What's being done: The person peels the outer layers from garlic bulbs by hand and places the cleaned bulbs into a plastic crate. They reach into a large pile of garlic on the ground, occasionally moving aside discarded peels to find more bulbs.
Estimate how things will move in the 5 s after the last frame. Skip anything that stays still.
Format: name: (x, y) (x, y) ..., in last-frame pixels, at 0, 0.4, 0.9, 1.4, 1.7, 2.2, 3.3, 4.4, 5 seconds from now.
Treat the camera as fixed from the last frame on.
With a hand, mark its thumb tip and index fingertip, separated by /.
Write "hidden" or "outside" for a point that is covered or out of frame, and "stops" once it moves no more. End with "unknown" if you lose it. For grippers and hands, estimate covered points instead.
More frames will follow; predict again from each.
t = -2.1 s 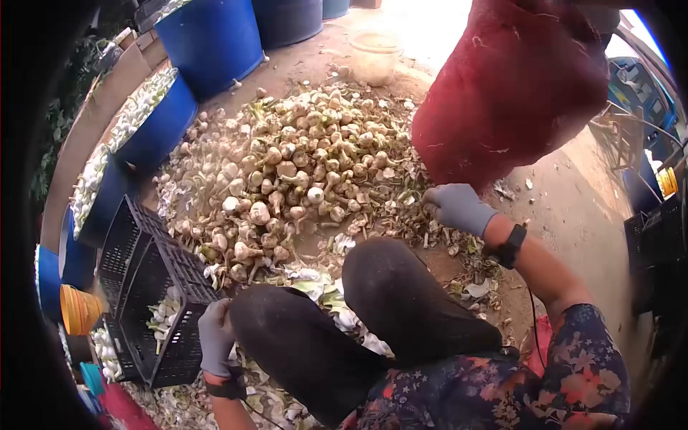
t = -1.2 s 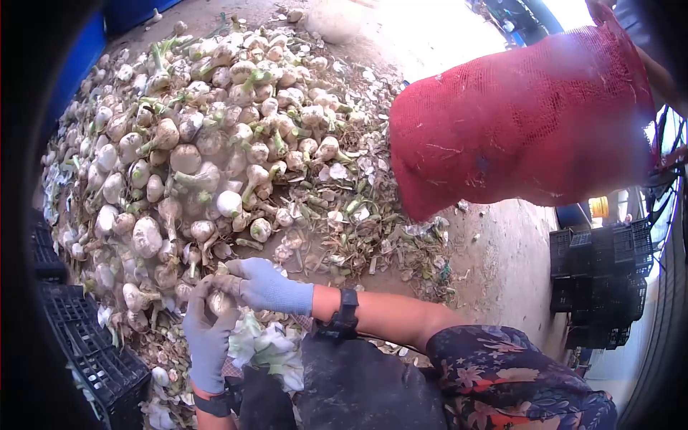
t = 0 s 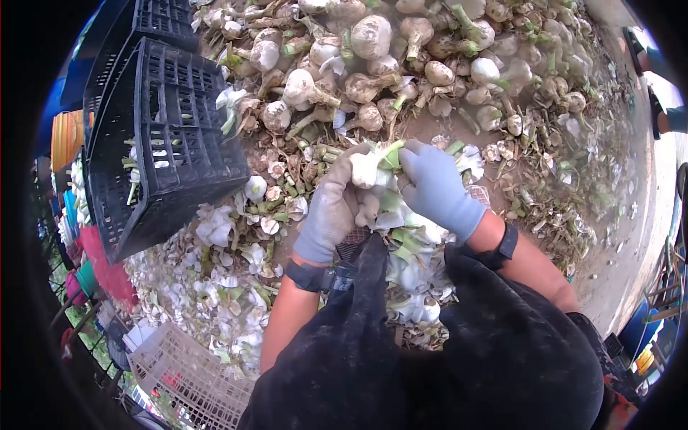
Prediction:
garlic bulb: (365, 170) (366, 170) (336, 161) (78, 149) hidden hidden hidden hidden hidden
garlic bulb: (370, 116) (370, 116) (370, 116) (332, 186) (345, 156) (389, 168) (356, 198) hidden hidden
small white garlic bulb: (256, 188) (256, 188) (256, 188) (256, 188) (256, 188) (256, 188) (256, 188) (254, 188) (84, 128)
left hand: (355, 164)/(365, 148) (369, 176)/(366, 159) (313, 152)/(330, 144) (290, 142)/(298, 125) (343, 191)/(328, 159) (401, 189)/(386, 141) (348, 192)/(345, 176) (246, 212)/(233, 199) (86, 181)/(57, 174)
right hand: (398, 175)/(397, 158) (388, 183)/(393, 189) (419, 284)/(400, 281) (364, 139)/(359, 130) (377, 147)/(395, 133) (396, 139)/(395, 150) (382, 227)/(385, 228) (402, 265)/(392, 261) (336, 113)/(330, 84)

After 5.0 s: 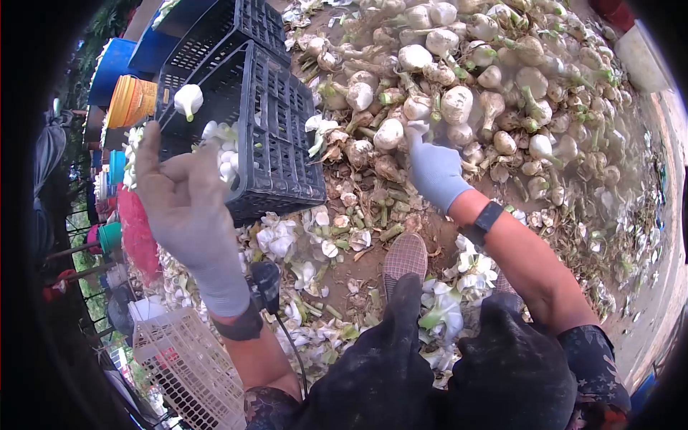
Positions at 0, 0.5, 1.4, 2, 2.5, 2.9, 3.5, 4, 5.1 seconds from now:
garlic bulb with green stem: (389, 133) (437, 222) (416, 217) (364, 208) (369, 204) (376, 202) (204, 190) hidden hidden
small garlic bulb: hidden (392, 174) (392, 174) (392, 174) (392, 174) (392, 174) (398, 189) (410, 217) (436, 199)
left hand: (207, 150)/(163, 127) (442, 241)/(435, 200) (408, 204)/(408, 194) (340, 198)/(361, 188) (342, 193)/(365, 190) (351, 192)/(379, 190) (375, 198)/(365, 173) (422, 227)/(406, 212) (437, 208)/(437, 181)
right hand: (416, 164)/(415, 137) (449, 199)/(448, 220) (433, 239)/(429, 241) (468, 304)/(466, 295) (409, 237)/(397, 243) (400, 216)/(401, 200) (420, 215)/(413, 202) (472, 209)/(472, 196) (446, 200)/(445, 191)

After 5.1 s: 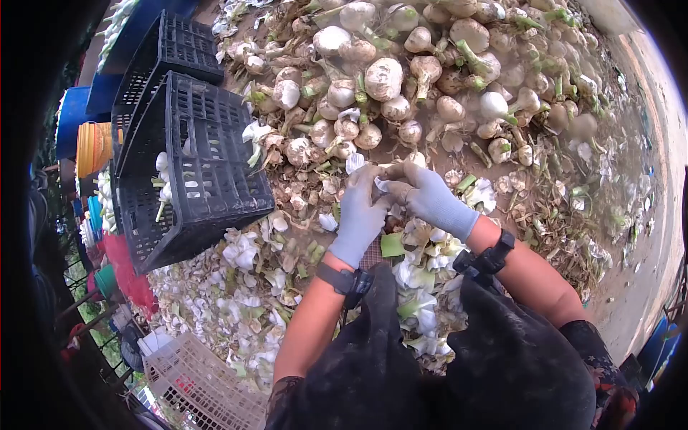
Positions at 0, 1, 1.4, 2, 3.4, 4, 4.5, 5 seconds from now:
garlic bulb with green stem: (414, 160) (399, 201) (391, 193) (388, 196) hidden hidden hidden hidden
small long-stemmed garlic bulb: hidden hidden hidden hidden (398, 196) (397, 198) (395, 194) (402, 214)
left hand: (384, 194)/(378, 166) (414, 214)/(403, 175) (377, 179)/(402, 172) (397, 195)/(386, 186) (409, 213)/(402, 181) (379, 189)/(406, 183) (393, 196)/(383, 177) (410, 227)/(407, 196)
right hand: (389, 186)/(388, 174) (412, 189)/(415, 195) (416, 209)/(419, 190) (407, 226)/(409, 224) (413, 187)/(408, 199) (424, 205)/(417, 182) (408, 220)/(417, 224) (494, 138)/(490, 123)

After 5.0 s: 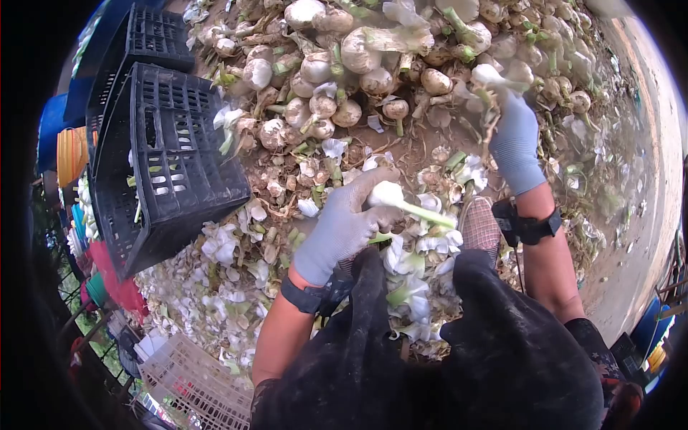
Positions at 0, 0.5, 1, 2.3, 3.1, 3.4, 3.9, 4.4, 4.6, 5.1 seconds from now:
small long-stemmed garlic bulb: (387, 196) (382, 187) (124, 166) hidden hidden hidden hidden hidden hidden hidden
white garlic bulb: (486, 76) (517, 132) (486, 156) (408, 176) (391, 179) (390, 177) (391, 179) (349, 170) (211, 176) hidden
garlic bulb with green stem: (491, 125) (491, 125) (491, 125) (491, 125) (491, 125) (491, 125) (491, 125) (491, 125) (491, 125) (401, 171)
left hand: (397, 210)/(392, 176) (378, 204)/(379, 167) (381, 182)/(368, 147) (419, 195)/(406, 153) (361, 157)/(398, 156) (400, 188)/(388, 146) (403, 186)/(395, 164) (313, 157)/(338, 150) (196, 190)/(208, 143) (428, 195)/(417, 149)
right hand: (485, 111)/(481, 96) (407, 193)/(404, 189) (499, 180)/(501, 165) (424, 155)/(425, 174) (425, 193)/(422, 179) (414, 190)/(403, 179) (415, 195)/(407, 192) (442, 296)/(440, 284) (445, 260)/(430, 236) (440, 156)/(438, 164)

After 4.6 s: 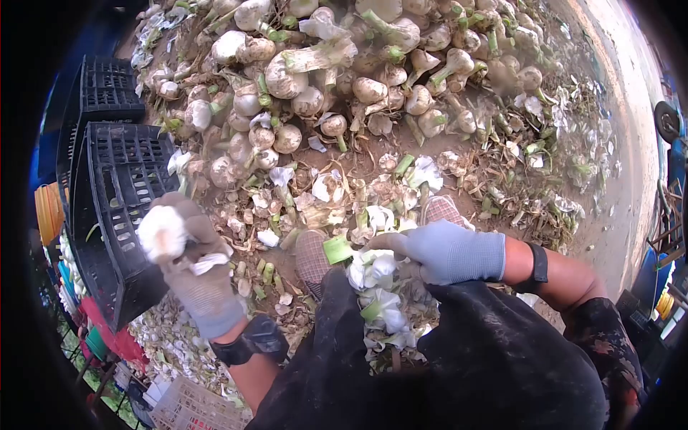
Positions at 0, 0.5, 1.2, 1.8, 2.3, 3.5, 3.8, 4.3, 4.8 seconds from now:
garlic bulb with green stem: (432, 123) (344, 189) (334, 197) (322, 196) (330, 218) (52, 254) hidden hidden hidden
round garlic bulb: (529, 78) (529, 78) (529, 78) (529, 78) (529, 78) (536, 76) (518, 119) (372, 194) (314, 194)
left hand: (152, 245)/(155, 198) (371, 210)/(353, 165) (302, 186)/(330, 168) (300, 180)/(304, 167) (298, 197)/(316, 191) (78, 285)/(61, 272) (311, 202)/(300, 174) (385, 224)/(366, 165) (274, 182)/(301, 154)
right hand: (403, 272)/(384, 249) (372, 171)/(375, 177) (361, 199)/(361, 186) (347, 214)/(346, 218) (395, 211)/(392, 202) (530, 88)/(530, 76) (530, 134)/(531, 123) (385, 169)/(382, 175) (366, 205)/(364, 179)

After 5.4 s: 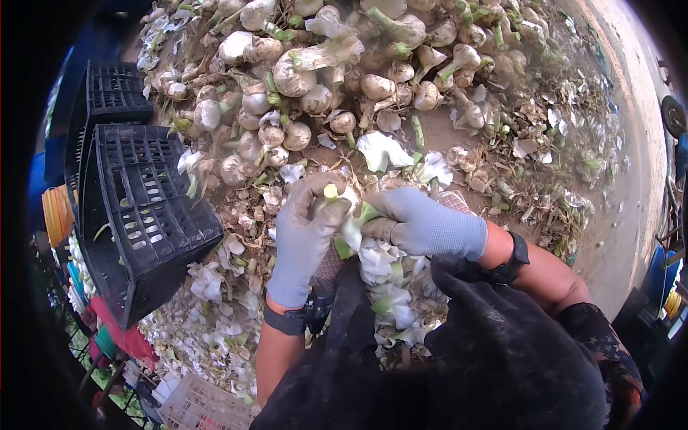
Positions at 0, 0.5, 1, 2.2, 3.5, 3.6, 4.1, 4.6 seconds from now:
round garlic bulb: (335, 204) (285, 202) (294, 191) hidden hidden hidden hidden hidden
large thick-stemmed garlic bulb: (295, 73) (295, 73) (295, 73) hidden (318, 190) (322, 188) (305, 205) (311, 219)
left hand: (344, 202)/(337, 184) (275, 196)/(298, 177) (270, 184)/(289, 171) unknown
right hand: (367, 226)/(366, 226) (400, 275)/(378, 249) (362, 274)/(362, 266) (311, 83)/(281, 75) (328, 162)/(329, 171) (325, 155)/(326, 163) (343, 207)/(335, 180) (331, 247)/(330, 240)

